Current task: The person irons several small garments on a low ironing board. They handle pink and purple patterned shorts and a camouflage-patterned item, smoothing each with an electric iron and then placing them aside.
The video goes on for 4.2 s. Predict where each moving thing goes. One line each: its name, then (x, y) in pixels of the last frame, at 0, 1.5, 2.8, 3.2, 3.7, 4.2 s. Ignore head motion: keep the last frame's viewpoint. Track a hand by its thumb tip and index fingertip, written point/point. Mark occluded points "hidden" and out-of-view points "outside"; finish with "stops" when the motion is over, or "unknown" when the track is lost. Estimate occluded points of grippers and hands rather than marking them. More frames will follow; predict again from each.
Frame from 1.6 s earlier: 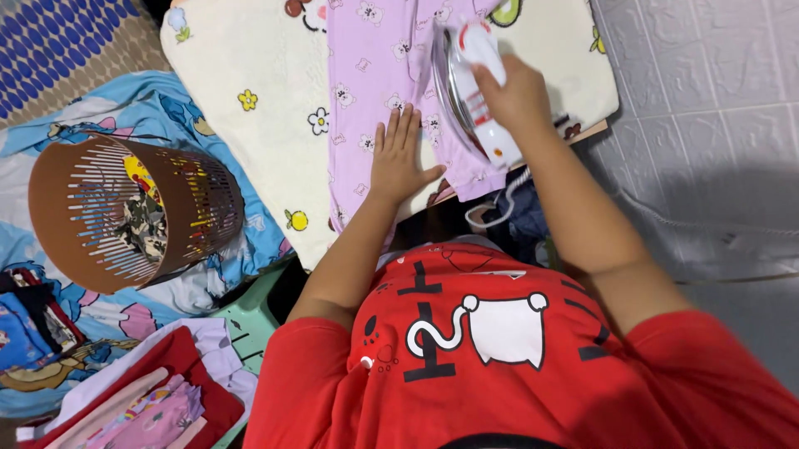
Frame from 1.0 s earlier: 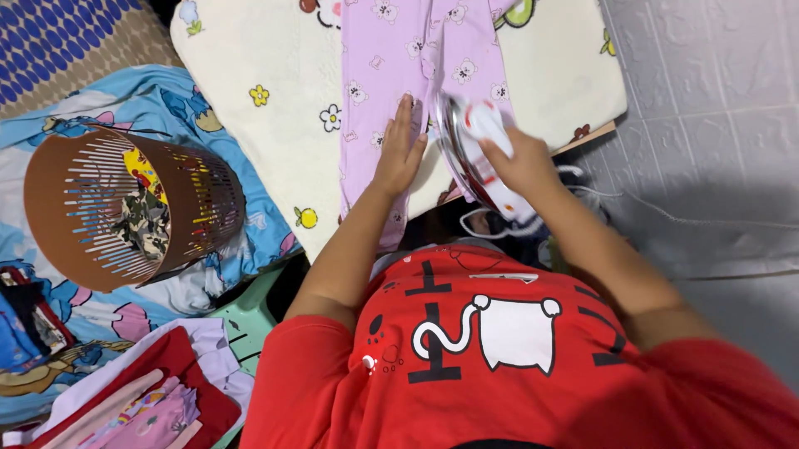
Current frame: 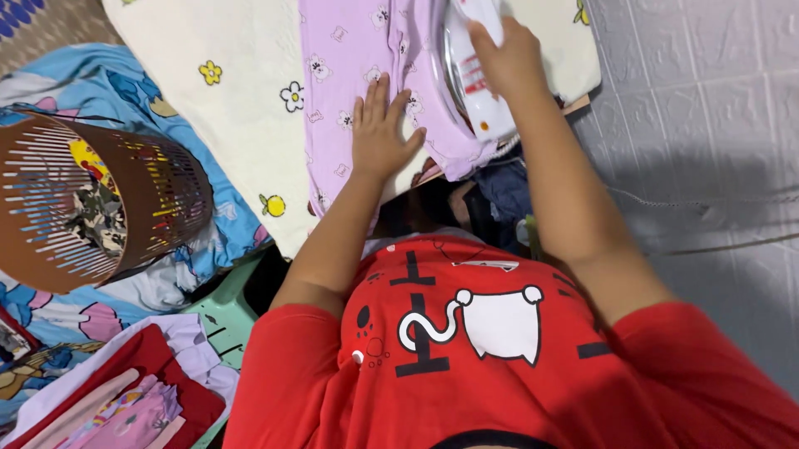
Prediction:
white and red electric iron: (474, 69) (528, 1) (534, 35) (481, 128) (468, 132) (483, 125)
lilac bear-print pants: (381, 44) (357, 10) (364, 19) stops
left hand: (422, 134)/(406, 94) (434, 141)/(432, 127) (416, 117)/(416, 81) (398, 118)/(398, 75) stops
right hand: (473, 30)/(490, 37) (495, 74)/(500, 66) outside (467, 94)/(487, 89) (452, 111)/(468, 101) (471, 104)/(492, 97)

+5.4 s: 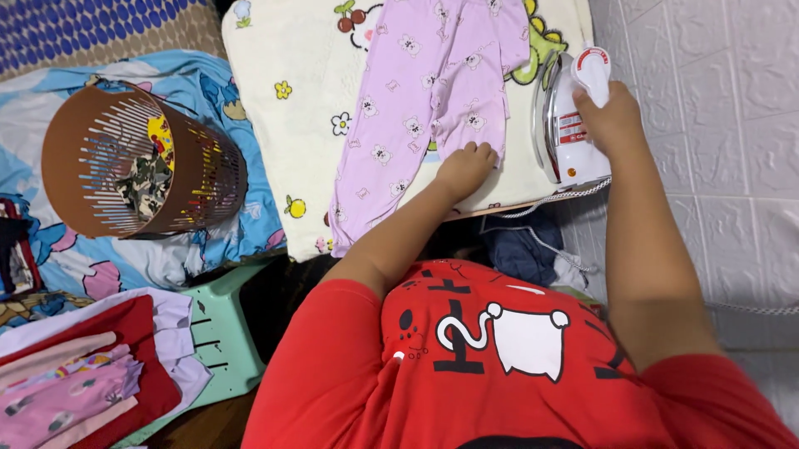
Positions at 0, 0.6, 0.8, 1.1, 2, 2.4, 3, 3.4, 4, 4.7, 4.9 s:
white and red electric iron: (572, 118) (584, 71) (584, 71) (584, 71) (584, 71) (584, 71) (563, 126) (386, 150) (389, 169) (384, 161) (402, 171)
lilac bear-print pants: (434, 85) (419, 73) (407, 70) (365, 56) (321, 51) (354, 80) (346, 121) stops
left hand: (482, 169)/(487, 158) (478, 207)/(486, 201) (436, 192)/(442, 184) (342, 200)/(345, 184) (284, 197)/(278, 197) (266, 169)/(247, 150) (318, 215)/(311, 194) (319, 230)/(319, 208) (322, 225)/(312, 212) (307, 227)/(283, 215) (287, 203)/(272, 195)
right hand: (579, 89)/(601, 88) outside outside outside outside outside (510, 92)/(520, 103) (312, 138)/(339, 131) (303, 161)/(326, 169) (281, 154)/(301, 164) (301, 164)/(316, 175)

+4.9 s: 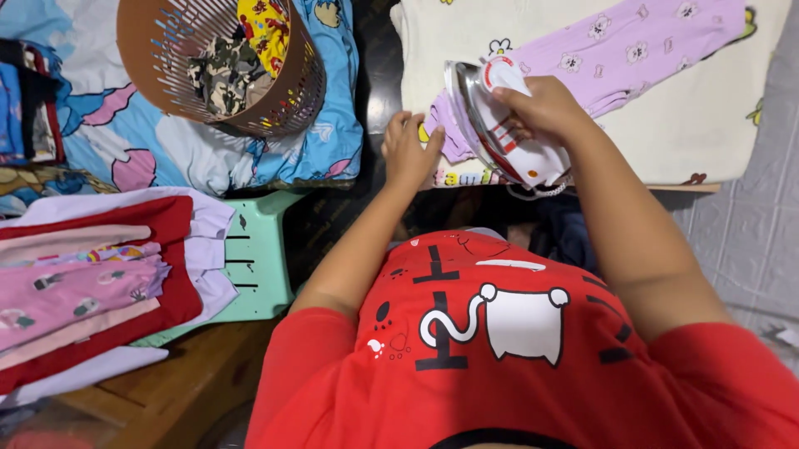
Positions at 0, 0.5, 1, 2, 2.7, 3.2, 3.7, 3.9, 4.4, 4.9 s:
white and red electric iron: (502, 125) (460, 131) (442, 131) (497, 108) (563, 107) (590, 67) (536, 94) (606, 52) (613, 71) (659, 53)
left hand: (440, 132)/(422, 118) (406, 160)/(385, 145) (401, 156)/(390, 145) (445, 130)/(431, 90) (449, 125)/(433, 82) (443, 125)/(426, 81) (443, 126)/(437, 82) (442, 126)/(437, 82) (488, 106)/(483, 62) (508, 105)/(503, 59)
right hand: (498, 92)/(503, 109) (446, 101)/(461, 112) (430, 106)/(451, 110) (485, 74)/(502, 81) (550, 91)/(561, 105) (617, 6)/(627, 38) (584, 41)/(567, 72) outside/(656, 25) (681, 12)/(652, 49) outside/(690, 25)

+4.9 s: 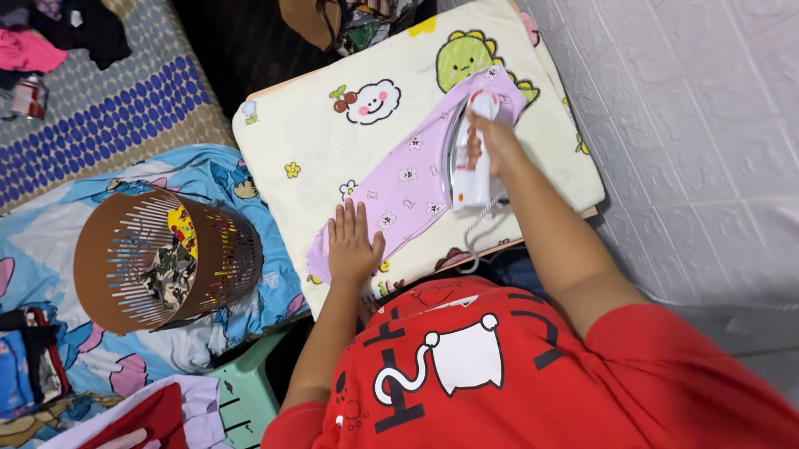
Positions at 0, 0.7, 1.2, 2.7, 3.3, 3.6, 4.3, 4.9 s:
white and red electric iron: (472, 152) (470, 136) (482, 135) (336, 260) (494, 184) (551, 167) (559, 156) (559, 156)
lilac bear-print pants: (418, 172) (418, 172) (418, 172) (418, 172) (418, 172) (418, 172) (357, 204) (409, 176)
left hand: (378, 233)/(358, 203) (380, 237)/(360, 207) (374, 236)/(356, 205) (333, 281)/(291, 259) (344, 304)/(331, 274) (334, 292)/(333, 271) (237, 291)/(236, 278) (315, 258)/(289, 254)
right hand: (466, 110)/(475, 132) (458, 92)/(470, 109) (462, 104)/(488, 99) (316, 261)/(334, 244) (494, 148)/(508, 159) (562, 126)/(563, 140) (474, 149)/(475, 134) (563, 94)/(605, 60)

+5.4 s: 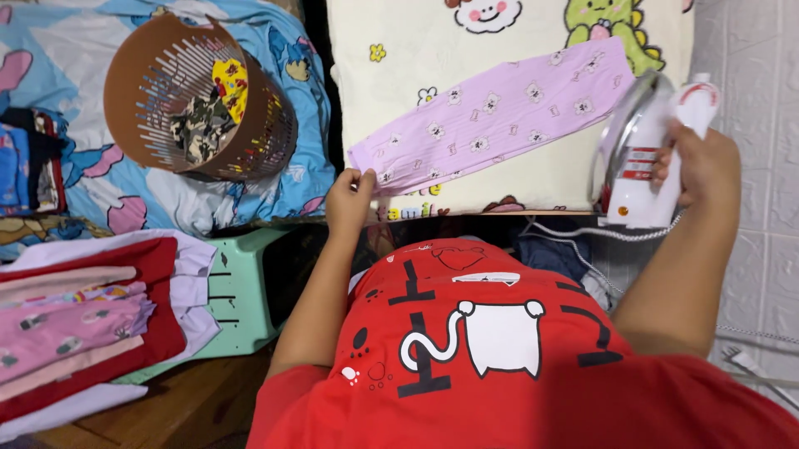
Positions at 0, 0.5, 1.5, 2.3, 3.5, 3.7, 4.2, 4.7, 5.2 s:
white and red electric iron: (649, 152) (404, 165) (457, 160) (393, 139) (387, 177) (379, 148) (427, 133) (471, 159) (526, 167)
left hand: (372, 176)/(363, 184) (372, 186)/(355, 162) (364, 167)/(358, 161) (363, 172)/(348, 144) (365, 184)/(351, 150) (365, 185)/(349, 150) (360, 188)/(346, 151) (364, 182)/(346, 149) (369, 167)/(344, 134)
right hand: (668, 124)/(669, 140) (385, 147)/(399, 145) (457, 138)/(470, 142) (383, 117)/(398, 124) (386, 156)/(393, 170) (375, 124)/(383, 138) (419, 108)/(444, 108) (468, 135)/(490, 137) (530, 136)/(552, 143)

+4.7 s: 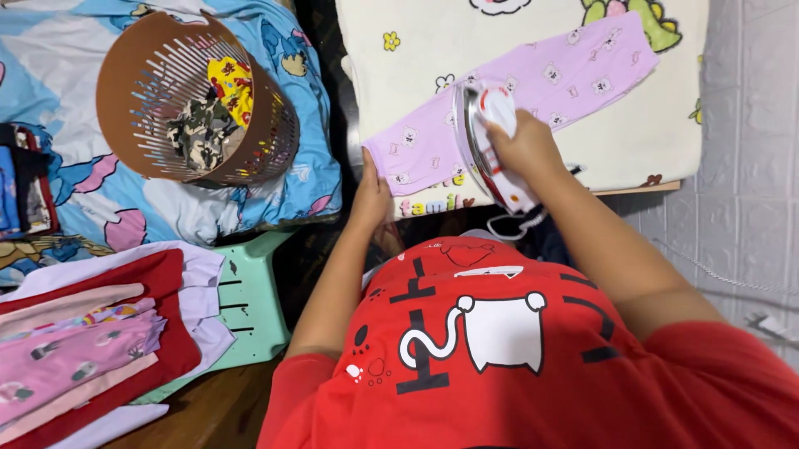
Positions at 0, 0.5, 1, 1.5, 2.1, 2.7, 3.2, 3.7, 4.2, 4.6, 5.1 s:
white and red electric iron: (494, 147) (548, 151) (522, 101) (587, 93) (617, 109) (651, 105) (664, 96) (630, 61) (598, 112) (593, 88) (672, 59)
lilac bear-print pants: (522, 97) (507, 100) (539, 88) stops
left hand: (383, 180)/(361, 148) (389, 164)/(362, 134) (468, 138)/(447, 96) (466, 136)/(442, 94) (469, 138)/(446, 94) (476, 139)/(452, 93) (482, 144)/(455, 98) (480, 159)/(442, 121) stops
right hand: (488, 124)/(509, 123) (551, 119)/(573, 123) (504, 89)/(519, 68) (591, 59)/(609, 61) (626, 76)/(640, 82) (665, 62)/(684, 73) (674, 60)/(684, 72) (625, 22)/(635, 28) (605, 113)/(596, 94) (589, 84)/(587, 67) (690, 38)/(692, 32)

